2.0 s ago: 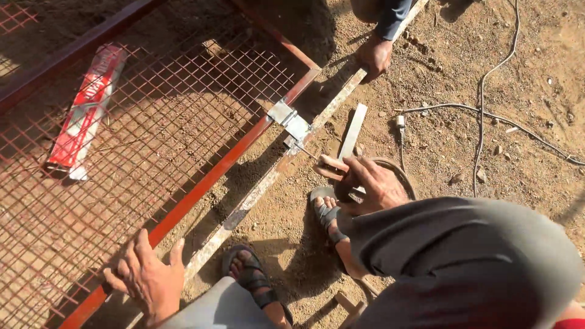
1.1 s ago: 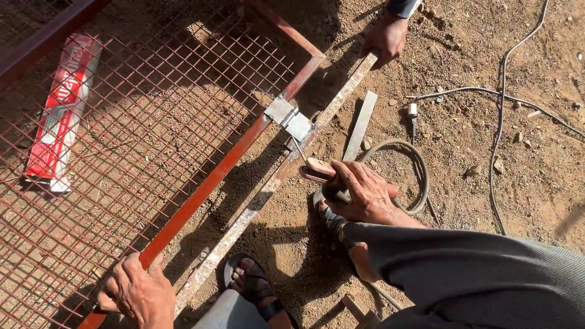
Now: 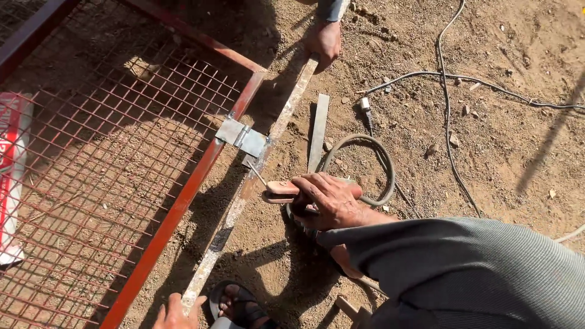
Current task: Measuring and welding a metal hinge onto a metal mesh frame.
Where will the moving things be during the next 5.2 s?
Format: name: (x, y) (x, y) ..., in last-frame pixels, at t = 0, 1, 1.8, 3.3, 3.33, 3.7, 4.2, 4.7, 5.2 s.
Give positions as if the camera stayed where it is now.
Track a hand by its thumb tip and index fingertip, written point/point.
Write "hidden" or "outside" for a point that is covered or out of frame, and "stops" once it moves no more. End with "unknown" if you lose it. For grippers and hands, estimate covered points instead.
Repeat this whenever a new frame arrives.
welding electrode holder with rod: (292, 191) (288, 185) (288, 186) (307, 194) (311, 194) (316, 204) (285, 187) (280, 184) (278, 183)
left hand: (202, 301)/(176, 301) (205, 292)/(182, 292) (204, 292)/(181, 292) (194, 279)/(171, 279) (193, 277)/(170, 276) (192, 292)/(167, 294) (197, 300)/(171, 305) (198, 304)/(173, 311) (197, 303)/(172, 310)
right hand: (299, 216)/(296, 177) (297, 212)/(291, 170) (296, 213)/(290, 172) (315, 228)/(310, 187) (316, 229)/(311, 188) (319, 228)/(311, 188) (293, 206)/(290, 171) (290, 209)/(285, 170) (290, 209)/(283, 169)

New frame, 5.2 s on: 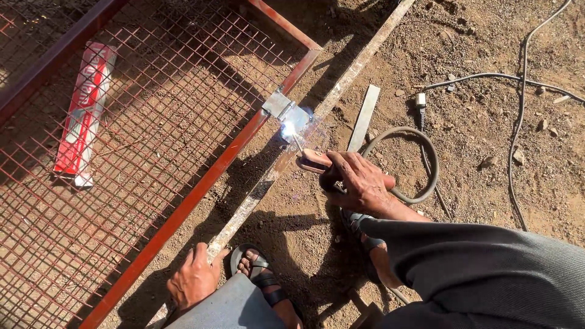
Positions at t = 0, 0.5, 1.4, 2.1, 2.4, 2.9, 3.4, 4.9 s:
welding electrode holder with rod: (322, 164) (326, 171) (325, 168) (324, 168) (325, 168) (331, 176) (329, 170) (329, 164)
right hand: (328, 192)/(330, 152) (331, 196)/(332, 156) (331, 200)/(334, 155) (328, 197)/(333, 155) (332, 200)/(335, 155) (334, 200)/(340, 162) (332, 196)/(339, 157) (335, 196)/(341, 154)

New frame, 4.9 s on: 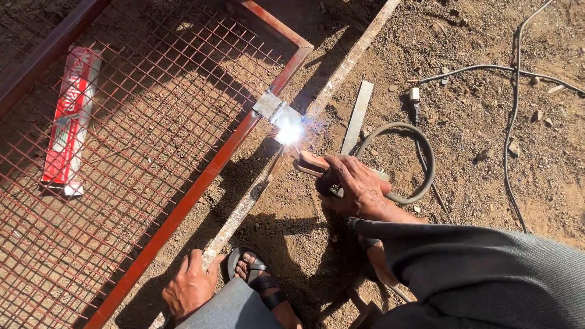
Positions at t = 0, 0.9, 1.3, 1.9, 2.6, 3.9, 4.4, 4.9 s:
welding electrode holder with rod: (318, 165) (336, 153) (333, 151) (333, 152) (333, 159) (338, 156) (341, 153) (337, 151)
right hand: (326, 197)/(329, 155) (318, 191)/(337, 143) (316, 190)/(334, 144) (317, 191)/(334, 145) (319, 198)/(334, 153) (322, 194)/(339, 148) (322, 190)/(342, 146) (321, 189)/(340, 147)

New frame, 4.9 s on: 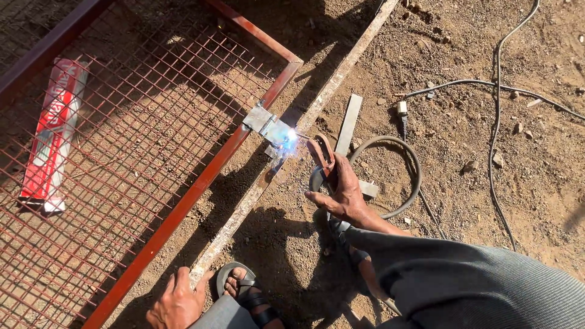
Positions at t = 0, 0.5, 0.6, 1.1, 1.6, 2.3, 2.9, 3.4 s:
welding electrode holder with rod: (324, 158) (318, 158) (318, 158) (324, 156) (317, 159) (330, 161) (320, 169) (316, 170)
right hand: (309, 196)/(327, 154) (303, 196)/(320, 153) (303, 195)/(320, 152) (305, 192)/(325, 150) (302, 196)/(317, 151) (316, 202)/(333, 155) (311, 209)/(325, 161) (308, 210)/(323, 163)

